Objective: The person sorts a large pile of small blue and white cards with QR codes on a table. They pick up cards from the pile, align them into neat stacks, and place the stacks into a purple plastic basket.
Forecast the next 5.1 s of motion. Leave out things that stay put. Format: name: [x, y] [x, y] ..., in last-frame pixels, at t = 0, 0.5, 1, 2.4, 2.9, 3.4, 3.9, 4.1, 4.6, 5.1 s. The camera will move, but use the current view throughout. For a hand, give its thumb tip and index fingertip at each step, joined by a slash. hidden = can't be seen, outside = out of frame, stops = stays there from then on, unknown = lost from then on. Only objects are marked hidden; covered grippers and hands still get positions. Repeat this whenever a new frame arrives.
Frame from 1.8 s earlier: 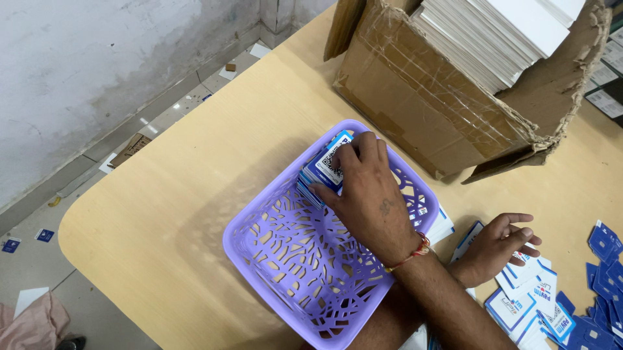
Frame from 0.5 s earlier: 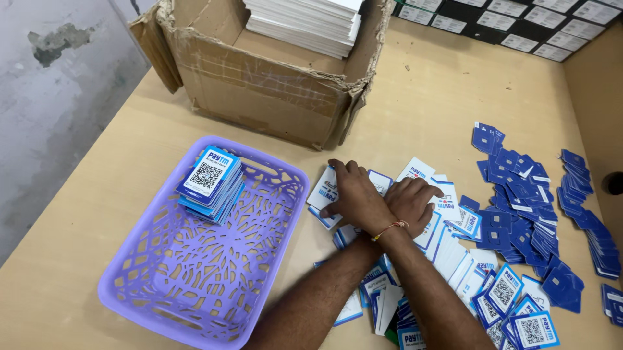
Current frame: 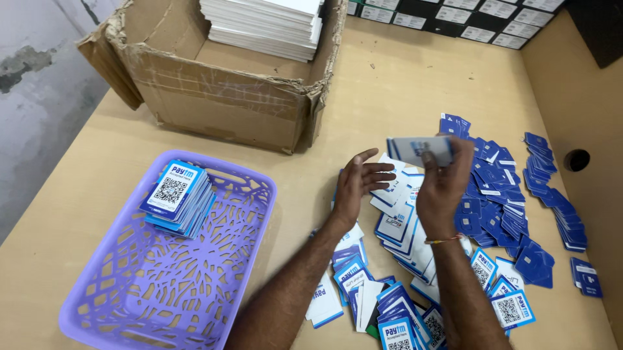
stack of blue and white QR cards: [421, 151] [349, 169] [346, 165] [356, 167] [372, 175] [352, 166] [353, 166] [362, 169] [357, 165] [350, 164]
left hand: [359, 158]/[378, 152] [337, 154]/[343, 143] [337, 151]/[339, 139] [343, 151]/[354, 141] [357, 155]/[373, 148] [347, 156]/[348, 141] [342, 154]/[347, 141] [346, 151]/[360, 142] [355, 159]/[355, 142] [345, 154]/[344, 138]
right hand: [424, 155]/[437, 141] [391, 195]/[396, 164] [396, 189]/[396, 180] [398, 186]/[402, 166] [406, 190]/[403, 183] [382, 198]/[401, 172] [416, 178]/[421, 173] [413, 185]/[423, 189] [383, 192]/[402, 173] [414, 179]/[432, 171]

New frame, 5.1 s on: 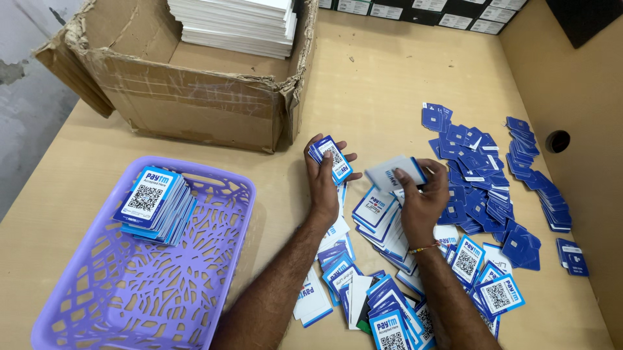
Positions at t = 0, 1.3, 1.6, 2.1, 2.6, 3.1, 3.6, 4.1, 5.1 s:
stack of blue and white QR cards: [332, 160] [353, 169] [362, 180] [371, 171] [207, 225] [199, 222] [203, 215] [203, 221] [203, 221]
left hand: [326, 151]/[324, 135] [330, 151]/[355, 141] [351, 158]/[375, 154] [332, 155]/[353, 143] [346, 154]/[355, 148] [349, 156]/[356, 151] [350, 157]/[356, 150] [354, 159]/[360, 151] [348, 159]/[362, 153]
right hand: [396, 172]/[413, 163] [355, 203]/[354, 174] [355, 209]/[364, 168] [352, 202]/[360, 153] [167, 264]/[172, 215] [159, 259]/[158, 208] [168, 264]/[176, 257] [169, 219]/[173, 214] [388, 194]/[393, 190]

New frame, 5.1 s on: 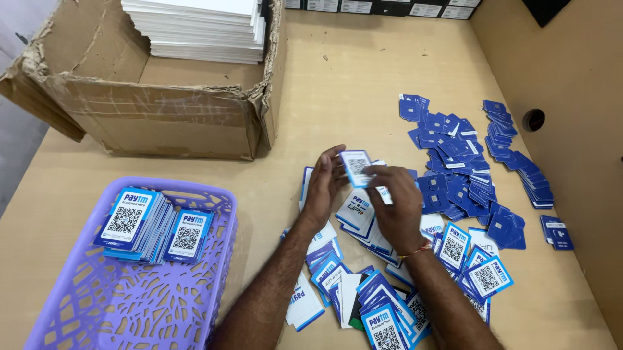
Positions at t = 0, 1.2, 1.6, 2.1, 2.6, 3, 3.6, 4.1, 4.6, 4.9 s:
stack of blue and white QR cards: [356, 168] [334, 167] [337, 169] [337, 168] [339, 167] [336, 168] [331, 170] [340, 168] [341, 172] [335, 171]
left hand: [326, 157]/[339, 149] [332, 169]/[331, 142] [335, 171]/[334, 144] [329, 158]/[333, 145] [333, 171]/[332, 142] [336, 162]/[342, 149] [325, 159]/[324, 141] [342, 162]/[337, 144] [336, 159]/[342, 147] [329, 157]/[334, 145]
right hand: [367, 188]/[371, 184] [386, 190]/[389, 158] [378, 181]/[369, 149] [380, 156]/[385, 152] [388, 198]/[392, 174] [381, 164]/[384, 163] [399, 208]/[394, 181] [375, 161]/[386, 157] [355, 173]/[355, 165] [373, 188]/[378, 150]

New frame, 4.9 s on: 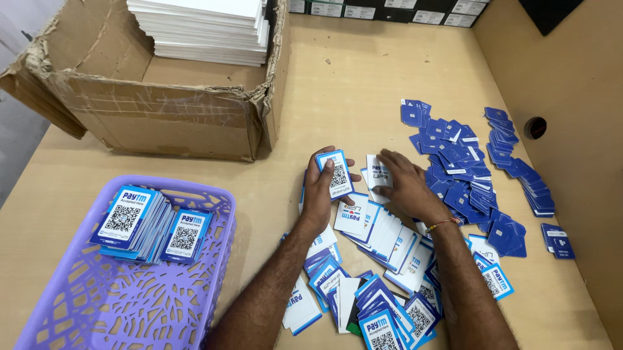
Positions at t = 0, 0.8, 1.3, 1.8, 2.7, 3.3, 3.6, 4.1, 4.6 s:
left hand: [328, 160]/[334, 148] [325, 163]/[328, 148] [323, 159]/[328, 148] [314, 158]/[318, 146] [329, 160]/[334, 144] [318, 158]/[319, 142] [326, 159]/[335, 147] [326, 161]/[327, 144] [315, 158]/[319, 143]
right hand: [372, 192]/[377, 154] [383, 190]/[367, 158] [386, 162]/[387, 150] [351, 209]/[359, 175] [354, 197]/[346, 185] [364, 192]/[377, 172] [359, 195]/[358, 184] [350, 230]/[359, 186] [384, 174]/[388, 165]

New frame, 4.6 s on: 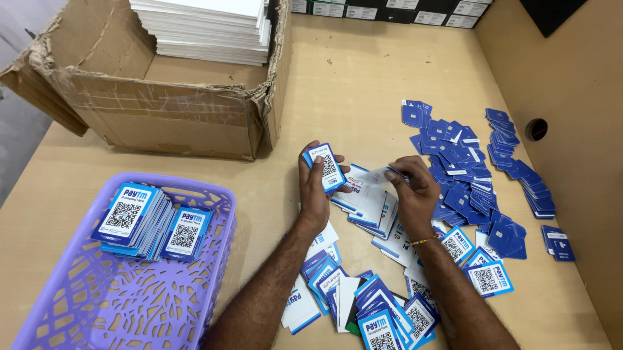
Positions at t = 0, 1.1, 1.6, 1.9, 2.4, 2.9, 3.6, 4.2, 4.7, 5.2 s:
stack of blue and white QR cards: [326, 168] [327, 165] [342, 177] [347, 188] [354, 187] [228, 207] [174, 235] [180, 227] stops
left hand: [317, 156]/[321, 142] [322, 164]/[323, 139] [328, 160]/[344, 146] [332, 161]/[356, 153] [339, 160]/[352, 146] [297, 182]/[313, 163] [338, 161]/[342, 149] [339, 162]/[344, 153] [331, 176]/[338, 171] [325, 177]/[323, 166]
right hand: [386, 173]/[390, 165] [384, 179]/[390, 176] [341, 212]/[349, 177] [340, 215]/[350, 169] [342, 215]/[346, 174] [211, 249]/[196, 193] [154, 272]/[152, 226] [143, 290]/[177, 280] [264, 183]/[266, 179] [360, 182]/[371, 170]

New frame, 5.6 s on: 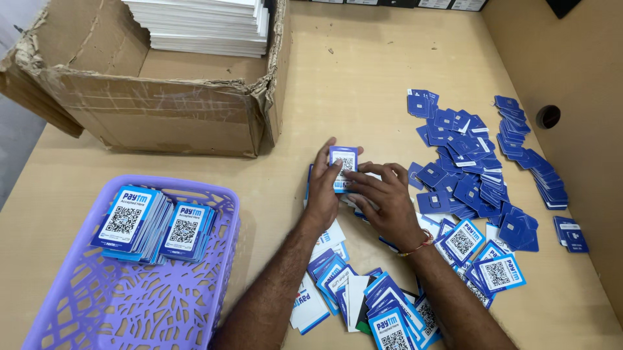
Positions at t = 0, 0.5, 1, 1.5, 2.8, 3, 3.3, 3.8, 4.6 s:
stack of blue and white QR cards: [343, 168] [330, 164] [339, 165] [342, 167] [337, 160] [337, 163] [347, 168] [339, 163] [348, 170]
left hand: [336, 159]/[338, 137] [327, 164]/[319, 138] [331, 157]/[334, 137] [337, 166]/[334, 141] [339, 157]/[325, 136] [335, 155]/[330, 137] [347, 161]/[347, 142] [337, 159]/[331, 139] [344, 159]/[341, 141]
right hand: [353, 197]/[352, 180] [371, 181]/[388, 161] [364, 198]/[353, 185] [355, 201]/[354, 169] [369, 191]/[380, 171] [399, 171]/[407, 168] [355, 205]/[357, 179] [368, 200]/[378, 177] [365, 195]/[365, 195]

